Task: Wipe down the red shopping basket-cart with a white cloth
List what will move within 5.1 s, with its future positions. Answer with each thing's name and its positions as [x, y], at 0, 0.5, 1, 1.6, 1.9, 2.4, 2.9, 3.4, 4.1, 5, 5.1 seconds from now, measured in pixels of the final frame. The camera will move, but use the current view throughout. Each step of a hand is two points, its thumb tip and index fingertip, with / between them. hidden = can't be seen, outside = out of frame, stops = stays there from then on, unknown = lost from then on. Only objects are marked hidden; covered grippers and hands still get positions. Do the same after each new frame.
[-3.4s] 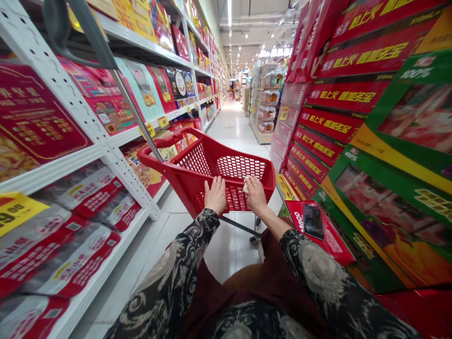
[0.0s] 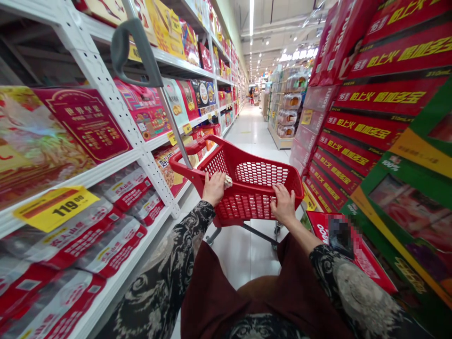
white cloth: [227, 182] [238, 183] [240, 184] [239, 187] [253, 189] [274, 185] [284, 186] [269, 185] [271, 186] [261, 188] [260, 188]
red shopping basket-cart: [244, 182] [236, 182] [232, 180] [231, 178] [231, 179] [230, 179] [230, 179] [231, 180] [230, 179] [232, 183] [232, 183]
left hand: [222, 182]/[225, 173] [234, 184]/[236, 176] [235, 185]/[237, 178] [240, 188]/[237, 178] [243, 190]/[238, 180] [245, 193]/[239, 181] [246, 195]/[240, 181] [246, 196]/[240, 181] [240, 196]/[236, 180] stops
right hand: [273, 199]/[272, 186] [279, 203]/[279, 188] [273, 204]/[271, 188] [239, 191]/[238, 180] [255, 190]/[250, 184] [271, 197]/[270, 185] [285, 196]/[282, 187] [272, 195]/[268, 185] [275, 196]/[271, 185] [265, 195]/[261, 184] [264, 195]/[259, 185]

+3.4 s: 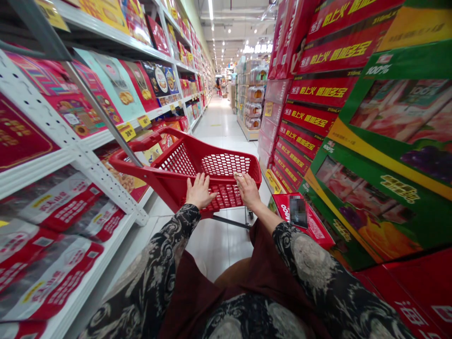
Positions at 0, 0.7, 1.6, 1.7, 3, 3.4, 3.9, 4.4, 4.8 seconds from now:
white cloth: [238, 176] [239, 177] [230, 180] [229, 180] hidden [223, 182] [210, 180] [172, 173] [160, 169]
left hand: [216, 190]/[209, 176] [210, 190]/[205, 175] [210, 193]/[205, 177] [209, 193]/[204, 177] [220, 187]/[220, 173] [219, 184]/[223, 177] [206, 185]/[211, 176] [167, 179]/[175, 170] [154, 173]/[158, 163]
right hand: [241, 185]/[237, 177] [244, 186]/[239, 176] [234, 186]/[230, 176] [234, 187]/[229, 177] [221, 192]/[220, 175] [239, 194]/[235, 181] [224, 192]/[220, 179] [228, 193]/[221, 181] [228, 193]/[222, 180]

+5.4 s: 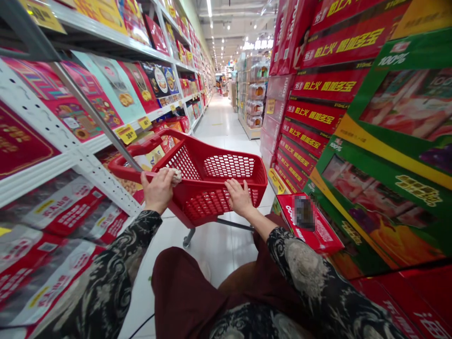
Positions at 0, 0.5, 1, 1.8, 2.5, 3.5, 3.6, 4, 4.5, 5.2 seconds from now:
white cloth: [177, 175] [182, 177] [192, 179] [205, 181] [148, 168] [170, 197] [167, 199] [167, 203] [166, 205] [157, 213]
left hand: [170, 180]/[175, 170] [178, 182]/[183, 172] [187, 182]/[192, 174] [198, 188]/[205, 178] [146, 181]/[152, 170] [175, 209]/[166, 193] [173, 209]/[161, 193] [170, 211]/[168, 198] [164, 216]/[166, 199] [164, 209]/[163, 206]
right hand: [231, 196]/[224, 182] [232, 197]/[224, 183] [231, 197]/[224, 183] [233, 197]/[225, 184] [234, 196]/[225, 183] [169, 200]/[169, 189] [169, 199]/[170, 189] [174, 204]/[172, 190] [164, 210]/[163, 194] [170, 221]/[153, 210]

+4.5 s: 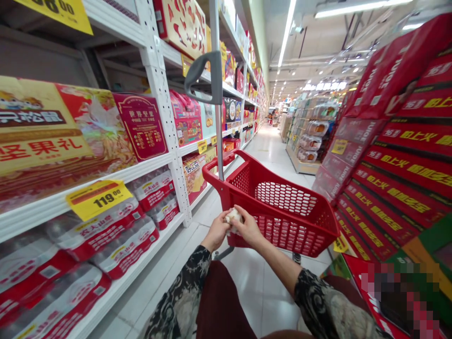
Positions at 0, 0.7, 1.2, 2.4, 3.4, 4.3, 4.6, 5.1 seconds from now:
white cloth: [234, 218] [226, 222] [213, 194] [235, 208] [264, 209] [288, 217] [294, 231] [308, 225]
left hand: [232, 227]/[235, 211] [234, 221]/[231, 217] [217, 218]/[213, 208] [232, 228]/[230, 209] [258, 233]/[258, 214] [284, 242]/[287, 222] [287, 250]/[291, 230] [294, 250]/[299, 229]
right hand: [232, 221]/[232, 206] [234, 235]/[224, 218] [221, 199]/[213, 193] [243, 214]/[234, 208] [271, 218]/[264, 209] [295, 229]/[287, 219] [298, 242]/[290, 233] [318, 240]/[308, 229]

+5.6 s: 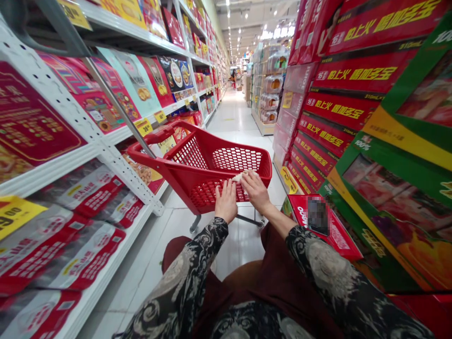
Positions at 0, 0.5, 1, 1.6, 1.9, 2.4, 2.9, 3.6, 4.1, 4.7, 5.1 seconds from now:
white cloth: [239, 177] [232, 185] [231, 190] [225, 184] [215, 176] [214, 186] [203, 181] [196, 179] [165, 167] [187, 169] [207, 182]
left hand: [233, 202]/[235, 184] [225, 202]/[227, 185] [223, 204]/[225, 187] [220, 200]/[221, 184] [211, 196]/[209, 181] [203, 201]/[201, 184] [197, 198]/[193, 180] [188, 197]/[183, 180] [174, 191]/[164, 175] [183, 194]/[177, 176] [201, 195]/[199, 178]
right hand: [247, 188]/[240, 181] [239, 192]/[232, 187] [236, 197]/[230, 193] [231, 192]/[225, 188] [222, 184]/[214, 179] [219, 193]/[212, 189] [209, 190]/[202, 185] [199, 188]/[193, 184] [171, 176]/[162, 171] [195, 179]/[186, 173] [211, 190]/[205, 186]

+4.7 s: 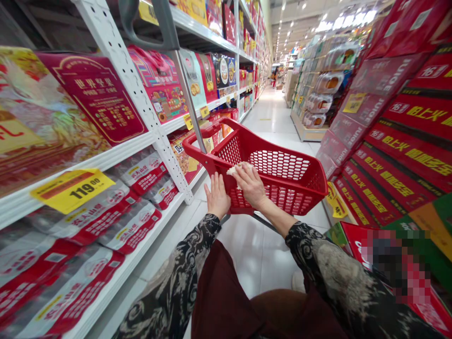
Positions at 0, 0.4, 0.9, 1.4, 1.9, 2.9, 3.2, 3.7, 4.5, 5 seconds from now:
white cloth: [233, 170] [249, 187] [266, 182] [282, 181] [289, 198] [314, 189] [307, 198] [313, 183] [308, 188] [303, 194]
red shopping basket-cart: [254, 171] [256, 172] [256, 172] [255, 172] [255, 171] [254, 169] [253, 168] [251, 169] [255, 182] [256, 185]
left hand: [224, 195]/[221, 176] [242, 201]/[242, 181] [258, 198]/[259, 179] [270, 200]/[273, 181] unknown
right hand: [240, 182]/[232, 175] [253, 197]/[246, 191] [271, 192]/[263, 184] [286, 194]/[278, 185] [295, 208]/[288, 200] [320, 202]/[313, 190] [319, 210]/[313, 196] [309, 194]/[311, 183] [314, 197]/[313, 186] [298, 209]/[304, 189]

